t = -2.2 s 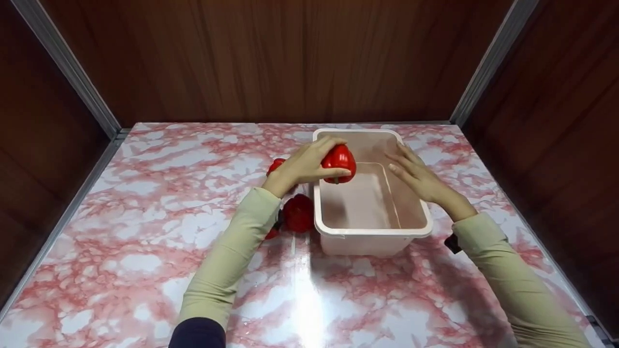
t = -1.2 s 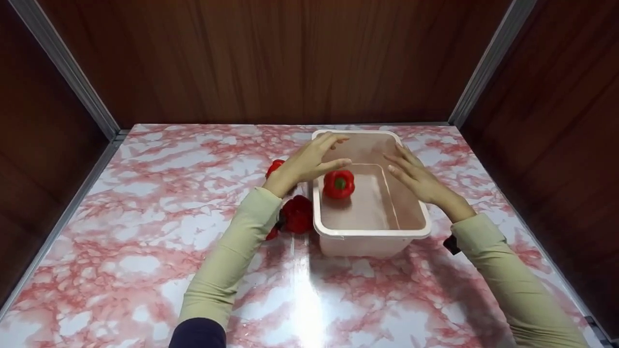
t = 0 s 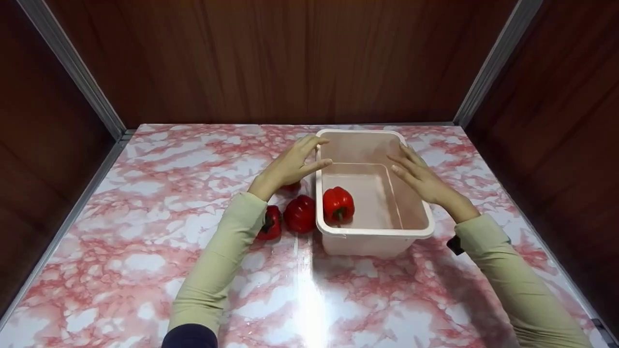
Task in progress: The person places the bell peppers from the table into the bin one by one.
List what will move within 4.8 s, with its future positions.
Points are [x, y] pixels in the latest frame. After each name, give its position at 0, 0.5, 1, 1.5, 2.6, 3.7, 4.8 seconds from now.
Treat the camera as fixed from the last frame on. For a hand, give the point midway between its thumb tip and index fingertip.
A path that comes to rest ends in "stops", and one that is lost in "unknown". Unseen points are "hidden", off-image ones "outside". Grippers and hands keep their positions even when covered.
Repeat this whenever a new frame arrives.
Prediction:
left hand: [335, 149] [331, 150] [326, 152] [320, 152] [311, 156] [304, 161] [300, 168]

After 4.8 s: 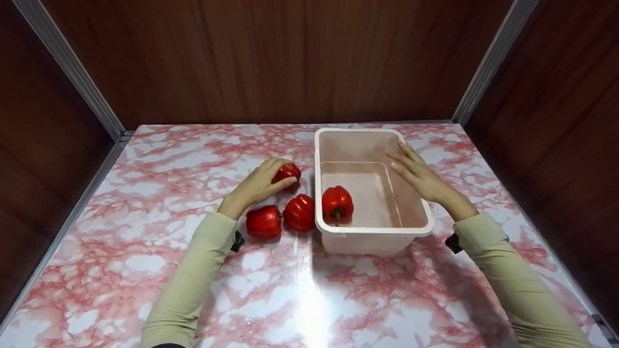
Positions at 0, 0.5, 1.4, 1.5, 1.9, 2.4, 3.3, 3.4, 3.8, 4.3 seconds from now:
left hand: [299, 168] [298, 171] [297, 175] [297, 176] [296, 179] [296, 181] [294, 189] [294, 190] [294, 193] [293, 196]

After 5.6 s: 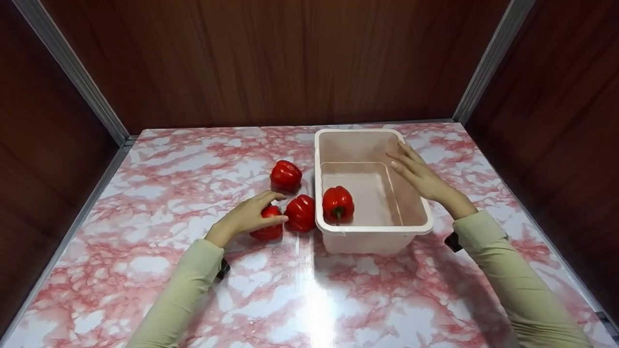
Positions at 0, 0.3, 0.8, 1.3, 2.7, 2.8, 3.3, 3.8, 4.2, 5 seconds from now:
red bell pepper: [267, 223] [267, 223] [268, 222] [268, 222] [269, 220] [269, 220] [270, 216] [270, 212] [270, 211] [268, 207]

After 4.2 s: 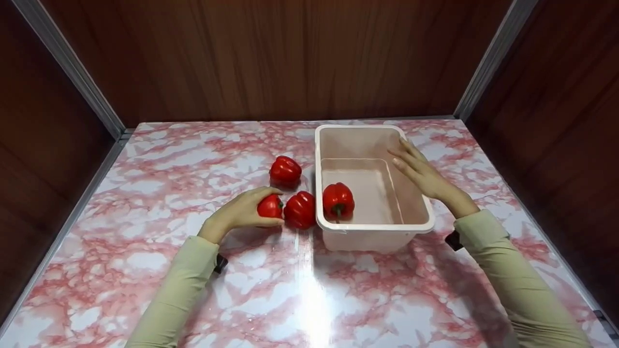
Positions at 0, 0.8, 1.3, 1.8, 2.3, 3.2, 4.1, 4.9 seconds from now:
red bell pepper: [269, 208] [268, 203] [269, 200] [269, 198] [268, 197] [269, 193] [274, 189] [276, 187]
left hand: [288, 204] [287, 200] [288, 197] [287, 194] [286, 194] [287, 189] [292, 185] [294, 183]

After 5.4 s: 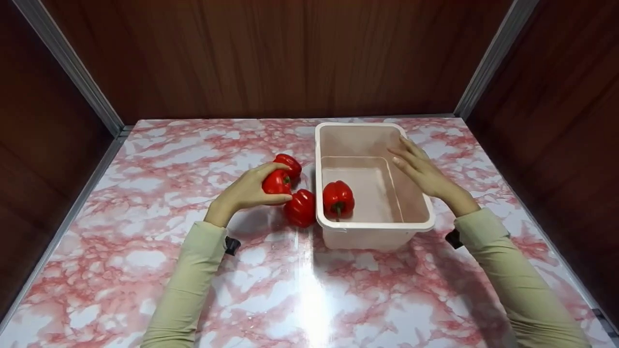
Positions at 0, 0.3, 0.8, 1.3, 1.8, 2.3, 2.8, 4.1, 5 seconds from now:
red bell pepper: [277, 183] [277, 182] [279, 179] [280, 177] [282, 175] [283, 174] [285, 172] [287, 170] [291, 167]
left hand: [295, 180] [294, 179] [296, 176] [298, 175] [300, 173] [302, 172] [303, 171] [306, 167] [309, 164]

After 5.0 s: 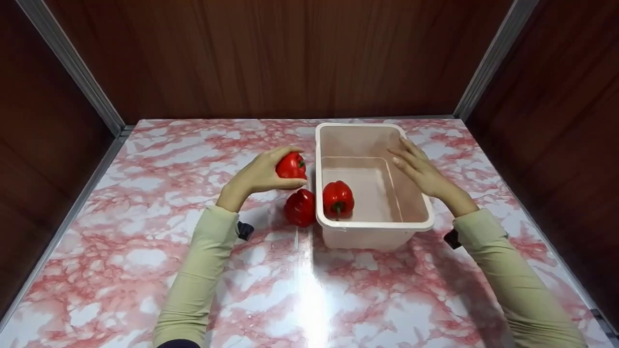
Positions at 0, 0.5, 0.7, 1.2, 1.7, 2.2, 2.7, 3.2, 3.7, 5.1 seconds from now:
red bell pepper: [291, 166] [292, 164] [293, 164] [295, 162] [295, 161] [299, 159] [301, 157] [303, 154] [305, 152] [313, 150]
left hand: [309, 164] [311, 162] [311, 161] [313, 160] [315, 158] [318, 157] [320, 154] [322, 151] [326, 149] [334, 148]

